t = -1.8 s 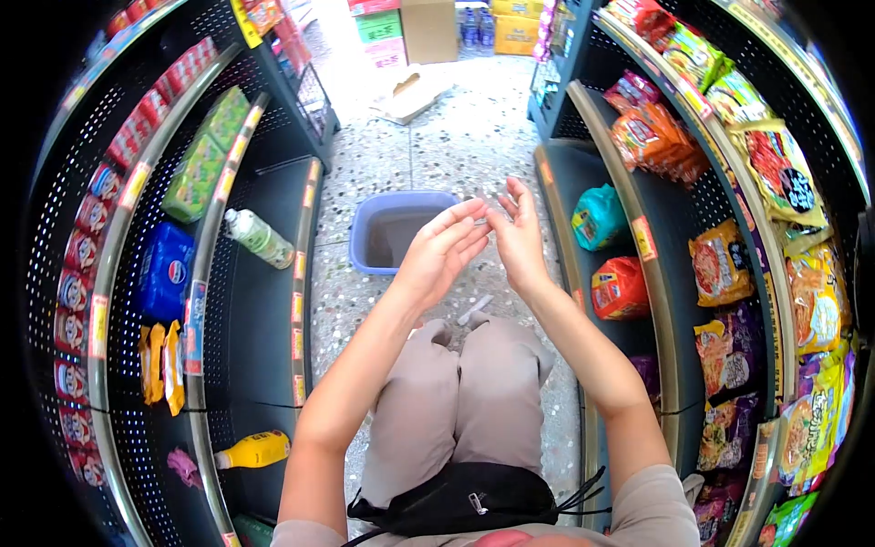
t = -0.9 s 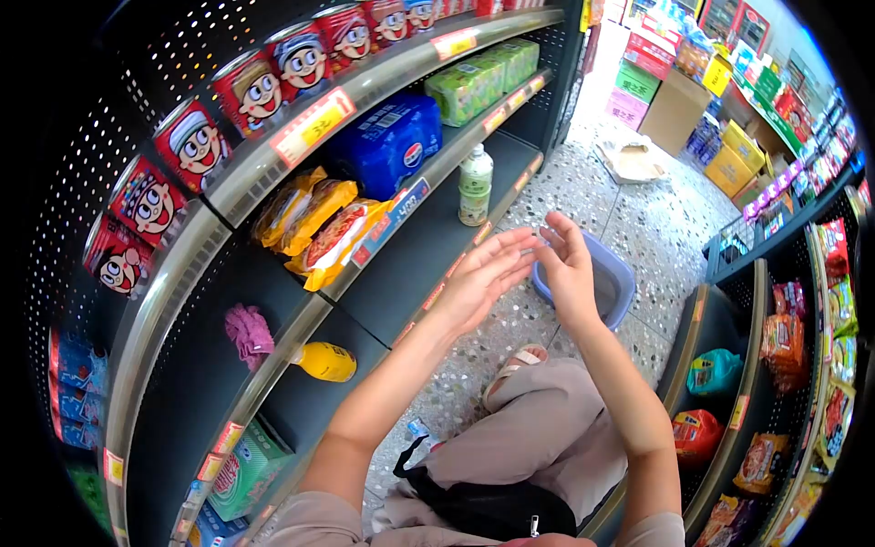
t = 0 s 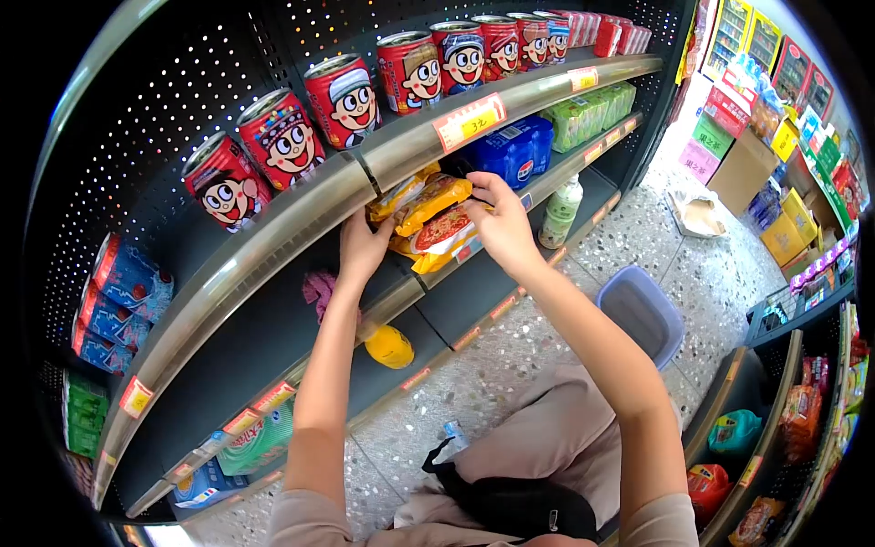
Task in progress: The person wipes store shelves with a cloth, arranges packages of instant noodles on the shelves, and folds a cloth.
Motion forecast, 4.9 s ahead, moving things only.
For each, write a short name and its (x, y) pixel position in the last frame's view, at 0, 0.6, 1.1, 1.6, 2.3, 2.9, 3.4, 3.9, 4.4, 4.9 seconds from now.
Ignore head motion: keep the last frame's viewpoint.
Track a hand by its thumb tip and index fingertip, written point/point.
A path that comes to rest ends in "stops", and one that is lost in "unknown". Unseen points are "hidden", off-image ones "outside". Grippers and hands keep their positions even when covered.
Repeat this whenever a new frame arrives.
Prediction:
yellow instant noodle packet: (401, 193) (402, 188) (403, 184) (382, 197) (439, 199) (509, 231) (571, 302) (600, 315) (666, 315) (707, 356)
left hand: (385, 220)/(370, 193) (374, 221)/(373, 192) (384, 208)/(378, 189) (343, 182)/(333, 174) (367, 203)/(385, 191) (423, 227)/(452, 221) (531, 269)/(548, 273) (575, 302)/(582, 295) (650, 313)/(655, 301) (694, 356)/(698, 347)
right hand: (468, 205)/(470, 179) (477, 220)/(477, 196) (474, 227)/(472, 203) (485, 229)/(481, 205) (464, 221)/(467, 201) (538, 239)/(534, 221) (599, 283)/(585, 273) (659, 276)/(623, 280) (723, 339)/(699, 324) (718, 389)/(724, 372)

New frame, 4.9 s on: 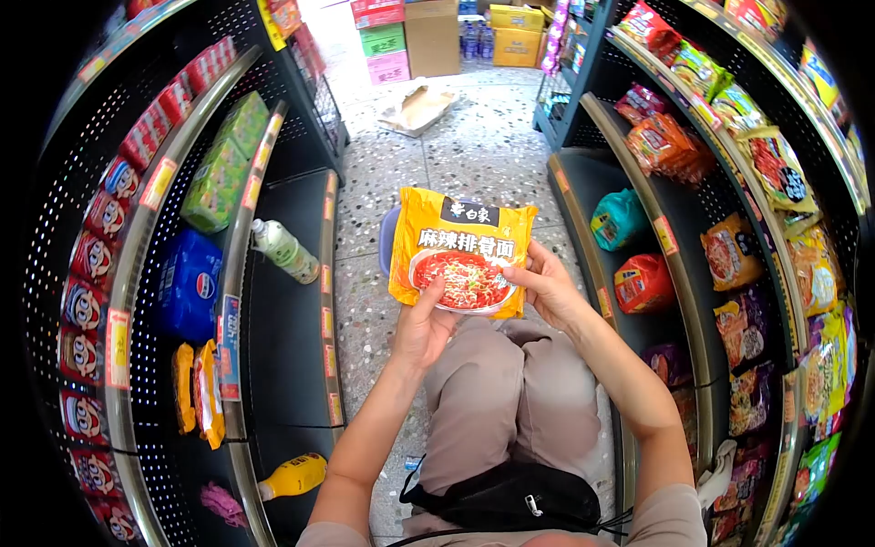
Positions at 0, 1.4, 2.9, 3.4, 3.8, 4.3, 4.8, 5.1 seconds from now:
yellow instant noodle packet: (462, 253) (724, 265) (731, 254) (725, 254) stops
left hand: (438, 279)/(444, 256) (696, 260)/(683, 242) (702, 269)/(698, 259) (692, 264)/(689, 255) (649, 254)/(648, 245) (471, 304)/(470, 281) (237, 438)/(231, 416) (188, 463)/(181, 449)
right hand: (506, 269)/(503, 239) (731, 292)/(739, 283) (718, 288)/(731, 272) (704, 278)/(716, 263) (698, 261)/(701, 247) (811, 396)/(818, 391) unknown

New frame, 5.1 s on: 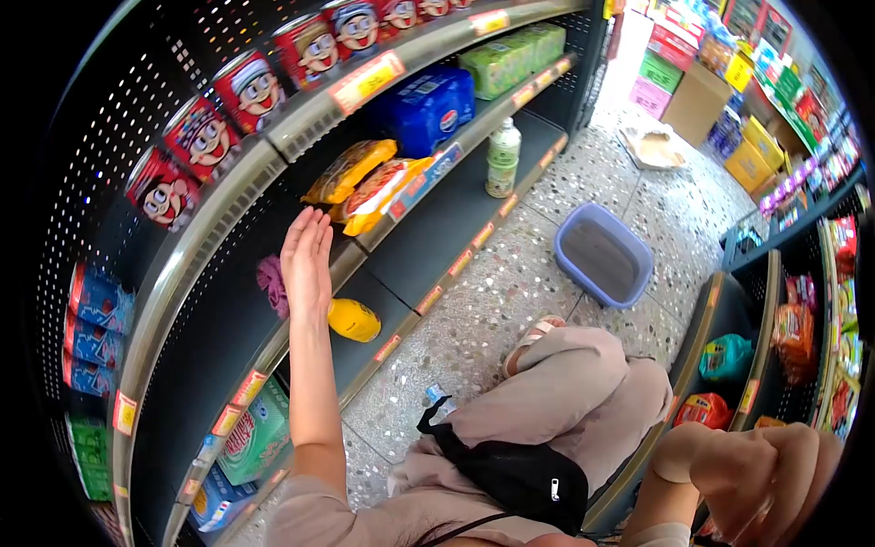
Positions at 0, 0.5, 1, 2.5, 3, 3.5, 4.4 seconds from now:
yellow instant noodle packet: (349, 171) (355, 169) (360, 168) (318, 188) (348, 191) (385, 194) (557, 197)
left hand: (311, 223)/(312, 207) (328, 213)/(316, 182) (333, 203)/(334, 167) (274, 182)/(272, 174) (299, 189)/(312, 183) (337, 188)/(355, 185) (504, 197)/(520, 195)
right hand: (749, 546)/outside (530, 359)/(517, 359) (398, 168)/(390, 155) (396, 181)/(388, 170) (383, 167)/(390, 151) (417, 179)/(413, 167) (604, 212)/(598, 191)

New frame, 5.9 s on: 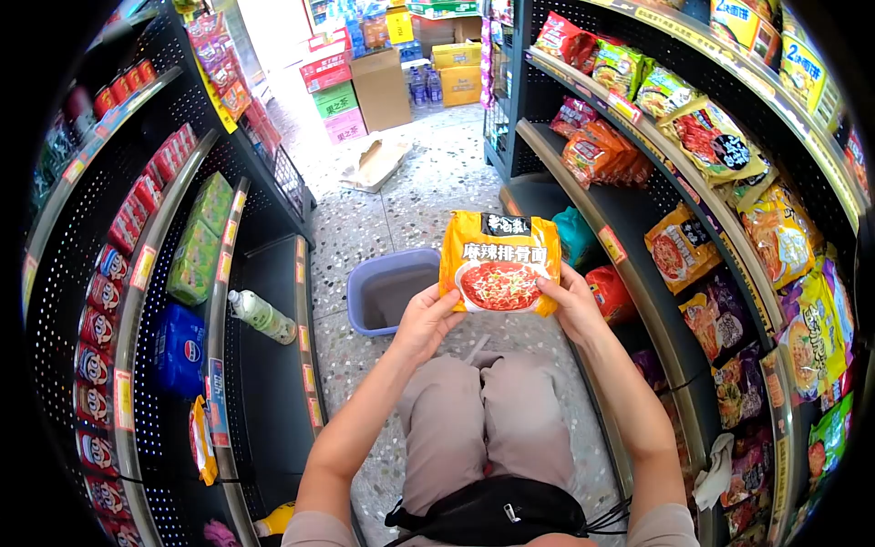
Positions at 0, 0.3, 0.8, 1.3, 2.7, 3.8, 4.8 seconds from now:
yellow instant noodle packet: (500, 263) (542, 266) (616, 275) (661, 275) (675, 251) stops
left hand: (455, 291)/(466, 280) (497, 287)/(506, 278) (574, 282)/(580, 278) (624, 268)/(626, 260) (626, 271)/(628, 265) (492, 281)/(498, 268) (211, 462)/(208, 447)
right hand: (540, 279)/(536, 258) (578, 288)/(575, 267) (641, 299)/(640, 281) (675, 303)/(679, 287) (671, 272)/(697, 274) (529, 270)/(536, 245) (255, 373)/(237, 356)

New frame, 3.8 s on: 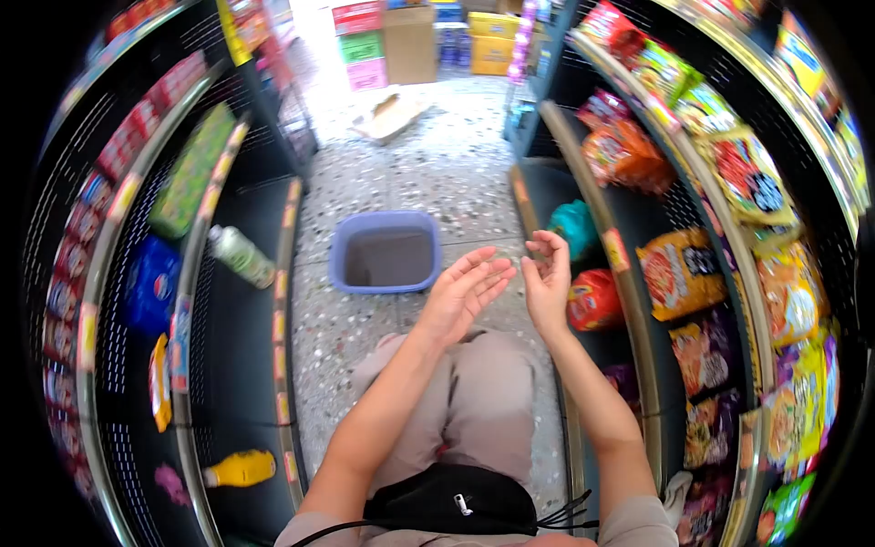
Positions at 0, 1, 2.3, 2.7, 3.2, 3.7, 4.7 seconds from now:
yellow instant noodle packet: (160, 382) (160, 382) (155, 386) (145, 388) (152, 379) (182, 353) (308, 279)
left hand: (482, 265)/(492, 252) (163, 410)/(162, 393) (138, 419)/(153, 407) (139, 426)/(140, 412) (150, 417)/(140, 403) (172, 391)/(171, 373) (264, 300)/(273, 305)
right hand: (525, 261)/(539, 235) (216, 321)/(201, 301) (148, 360)/(153, 344) (147, 366)/(147, 345) (166, 364)/(161, 328) (202, 342)/(198, 308) (347, 282)/(349, 255)

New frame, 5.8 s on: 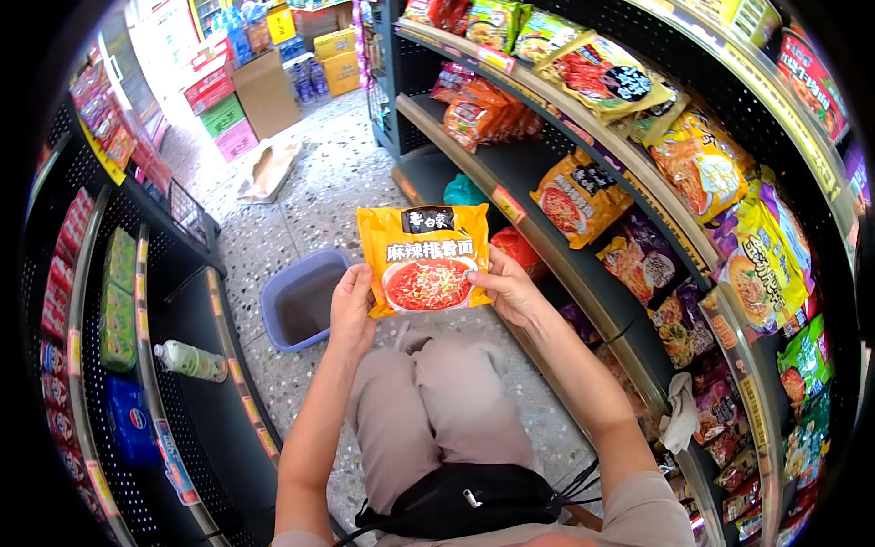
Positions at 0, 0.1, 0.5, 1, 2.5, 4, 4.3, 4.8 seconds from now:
yellow instant noodle packet: (425, 258) (449, 252) (529, 238) (585, 208) (561, 207) stops
left hand: (364, 265)/(376, 268) (389, 255)/(399, 257) (477, 224)/(484, 228) (531, 207)/(529, 201) (366, 251)/(360, 217) unknown
right hand: (469, 276)/(464, 245) (492, 271)/(487, 242) (559, 256)/(560, 236) (599, 230)/(613, 215) (555, 247)/(594, 232) (343, 323)/(325, 290) (348, 301)/(328, 273) (318, 321)/(293, 305)

